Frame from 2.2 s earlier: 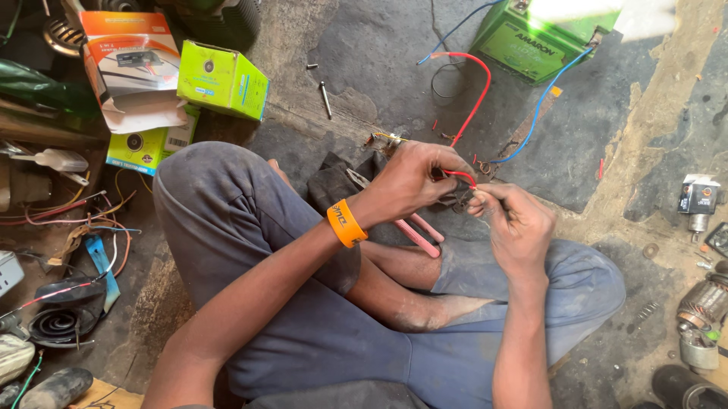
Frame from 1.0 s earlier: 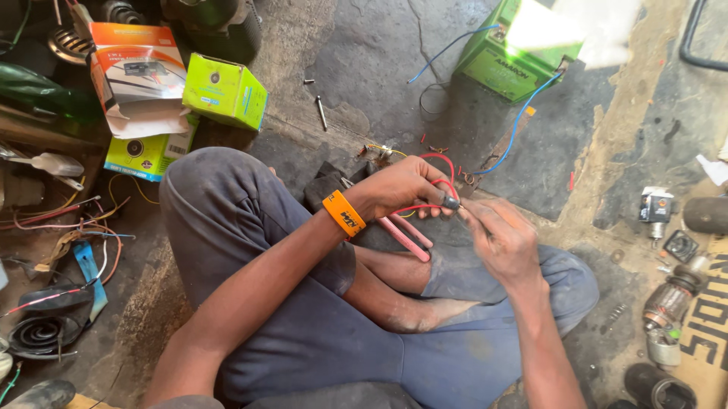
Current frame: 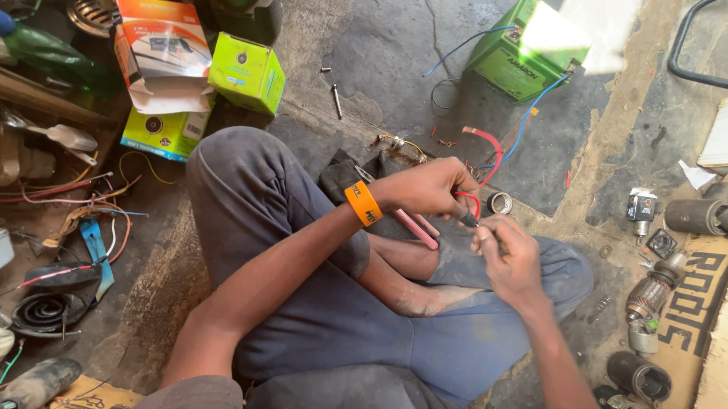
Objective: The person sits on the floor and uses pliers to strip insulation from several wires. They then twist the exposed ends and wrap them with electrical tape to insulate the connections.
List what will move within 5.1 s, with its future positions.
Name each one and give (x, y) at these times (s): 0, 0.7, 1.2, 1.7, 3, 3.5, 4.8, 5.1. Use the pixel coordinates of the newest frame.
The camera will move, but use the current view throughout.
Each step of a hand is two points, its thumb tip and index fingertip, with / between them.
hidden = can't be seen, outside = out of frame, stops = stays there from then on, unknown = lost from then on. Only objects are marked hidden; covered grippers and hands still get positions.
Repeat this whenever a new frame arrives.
red wire with small black connector: (470, 216) (442, 113) (445, 103) (454, 135) (455, 159) (479, 142) stops
pink-handled pliers: (409, 220) (394, 205) (470, 199) (550, 169) (537, 191) (524, 243) (543, 216) (497, 223)
left hand: (462, 219)/(461, 220) (448, 116)/(446, 119) (439, 111)/(443, 114) (447, 143)/(442, 149) (451, 157)/(446, 162) (482, 150)/(468, 146) (482, 153)/(481, 156) (480, 148)/(476, 151)
right hand: (481, 231)/(477, 232) (407, 225)/(412, 205) (494, 247)/(463, 221) (587, 206)/(563, 163) (589, 216)/(574, 186) (542, 260)/(517, 250) (564, 252)/(545, 222) (503, 273)/(478, 220)

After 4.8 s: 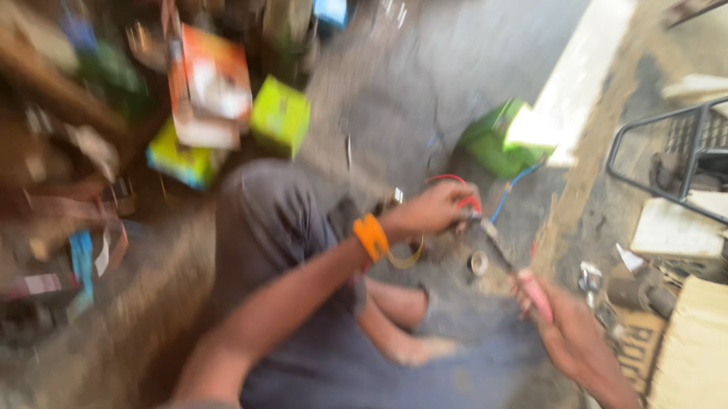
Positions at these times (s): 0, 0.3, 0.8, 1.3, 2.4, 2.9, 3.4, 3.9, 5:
red wire with small black connector: (472, 210) (476, 206) (450, 189) (466, 207) (467, 207) (470, 212) (486, 224) (459, 188) (452, 215)
pink-handled pliers: (522, 277) (491, 283) (522, 307) (560, 256) (537, 254) (522, 273) (517, 312) (427, 249) (448, 255)
left hand: (474, 216)/(472, 218) (476, 212)/(472, 213) (452, 188)/(457, 198) (466, 209)/(468, 220) (461, 212)/(465, 214) (478, 218)/(473, 224) (487, 229)/(487, 224) (461, 193)/(469, 196) (456, 213)/(460, 219)
right hand: (536, 312)/(520, 283) (481, 328)/(460, 275) (500, 330)/(505, 287) (559, 289)/(553, 243) (568, 291)/(555, 262) (542, 310)/(532, 269) (513, 351)/(489, 310) (433, 272)/(423, 247) (455, 240)/(451, 236)

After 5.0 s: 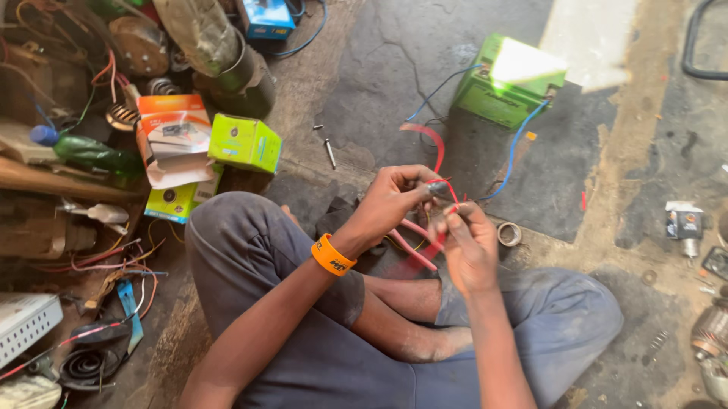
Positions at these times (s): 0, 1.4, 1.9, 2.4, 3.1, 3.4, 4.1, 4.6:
red wire with small black connector: (439, 189) (430, 209) (446, 216) (458, 213) (448, 221) (445, 216) (408, 154) (363, 116)
pink-handled pliers: (407, 236) (407, 236) (407, 236) (407, 236) (407, 236) (407, 236) (396, 232) (394, 226)
left hand: (438, 187)/(445, 192) (424, 210)/(435, 195) (437, 233)/(432, 228) (442, 225)/(449, 224) (443, 226)/(450, 236) (448, 215)/(446, 228) (401, 153)/(404, 152) (357, 116)/(364, 118)
right hand: (452, 216)/(448, 212) (463, 231)/(442, 243) (461, 220)/(460, 198) (465, 215)/(470, 203) (460, 220)/(458, 220) (453, 212)/(448, 213) (408, 248)/(412, 213) (420, 220)/(444, 189)

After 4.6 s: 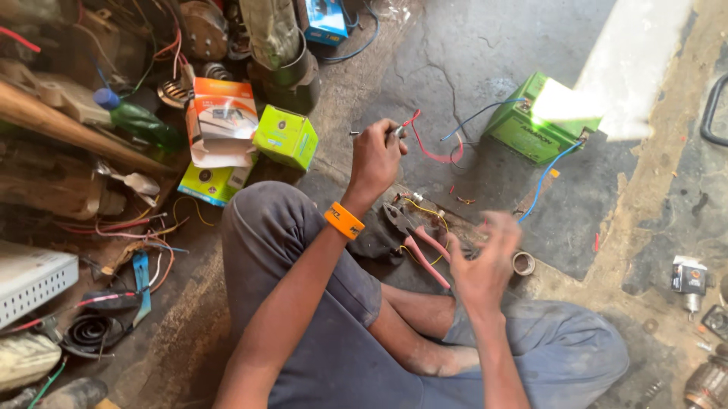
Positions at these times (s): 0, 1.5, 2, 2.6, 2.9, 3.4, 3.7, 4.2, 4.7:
red wire with small black connector: (403, 132) (446, 173) (448, 176) (446, 178) (425, 157) (443, 174) (452, 187) (468, 205) (479, 218)
pink-handled pliers: (416, 241) (460, 218) (458, 220) (459, 223) (452, 231) (424, 264) stops
roll of black electrical tape: (522, 264) (522, 264) (522, 264) (522, 264) (522, 264) (522, 264) (521, 263) (480, 231) (478, 234)
left hand: (397, 131)/(403, 134) (444, 176)/(449, 188) (442, 176)/(450, 186) (439, 178)/(444, 187) (420, 152)/(418, 153) (433, 179)/(436, 175) (451, 199)/(444, 199) (472, 221)/(471, 210) (467, 232)/(466, 221)
right hand: (442, 239)/(471, 213) (452, 235)/(450, 223) (454, 234)/(453, 223) (450, 237)/(452, 215) (447, 251)/(448, 220) (443, 268)/(444, 248) (510, 266)/(517, 264) (478, 251)/(480, 234) (475, 250)/(476, 242)

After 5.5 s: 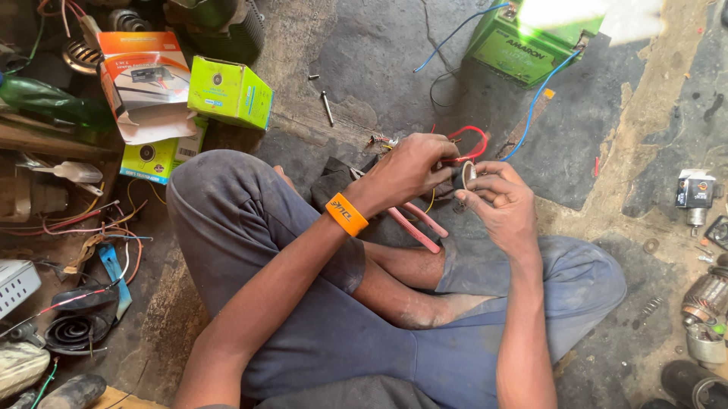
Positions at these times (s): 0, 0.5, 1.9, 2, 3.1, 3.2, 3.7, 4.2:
red wire with small black connector: (461, 158) (462, 157) (461, 166) (469, 168) (465, 186) (469, 187) (484, 188) (486, 185)
roll of black electrical tape: (465, 176) (461, 178) (473, 181) (470, 184) (463, 219) (463, 219) (463, 219) hidden
left hand: (453, 172)/(450, 162) (457, 176)/(453, 161) (458, 181)/(463, 163) (457, 189)/(462, 168) (472, 188)/(463, 190) (476, 190)/(469, 193) (483, 194)/(479, 206) (490, 183)/(481, 205)
right hand: (461, 195)/(463, 185) (460, 200)/(463, 189) (461, 202)/(468, 190) (459, 205)/(466, 191) (490, 205)/(505, 188) (484, 202)/(497, 188) (498, 195)/(511, 193) (500, 193)/(510, 190)

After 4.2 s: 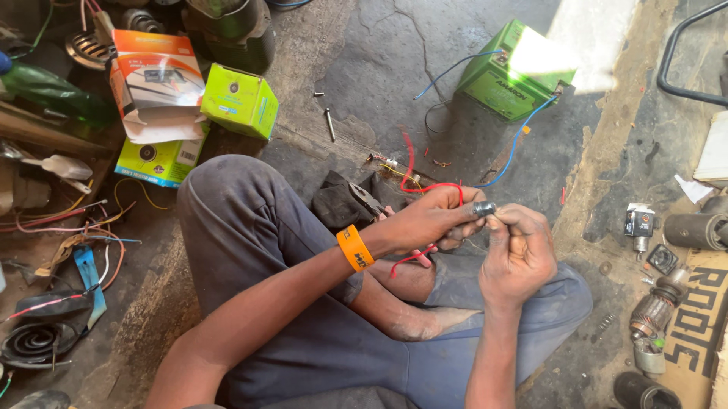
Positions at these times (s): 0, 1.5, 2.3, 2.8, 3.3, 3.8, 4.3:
red wire with small black connector: (481, 208) (470, 211) (434, 163) (447, 178) (454, 195) (453, 190) (448, 189)
roll of black electrical tape: hidden hidden (452, 224) (455, 199) (454, 205) (447, 205) (456, 204)
left hand: (485, 207)/(476, 226) (483, 214)/(479, 229) (438, 176)/(433, 178) (446, 197)/(448, 182) (442, 202)/(446, 195) (445, 208)/(445, 195) (444, 188)/(445, 182)
right hand: (494, 216)/(502, 214) (463, 219)/(470, 198) (442, 235)/(450, 227) (453, 217)/(457, 206) (451, 221)/(455, 206) (448, 224)/(451, 209) (457, 224)/(459, 211)

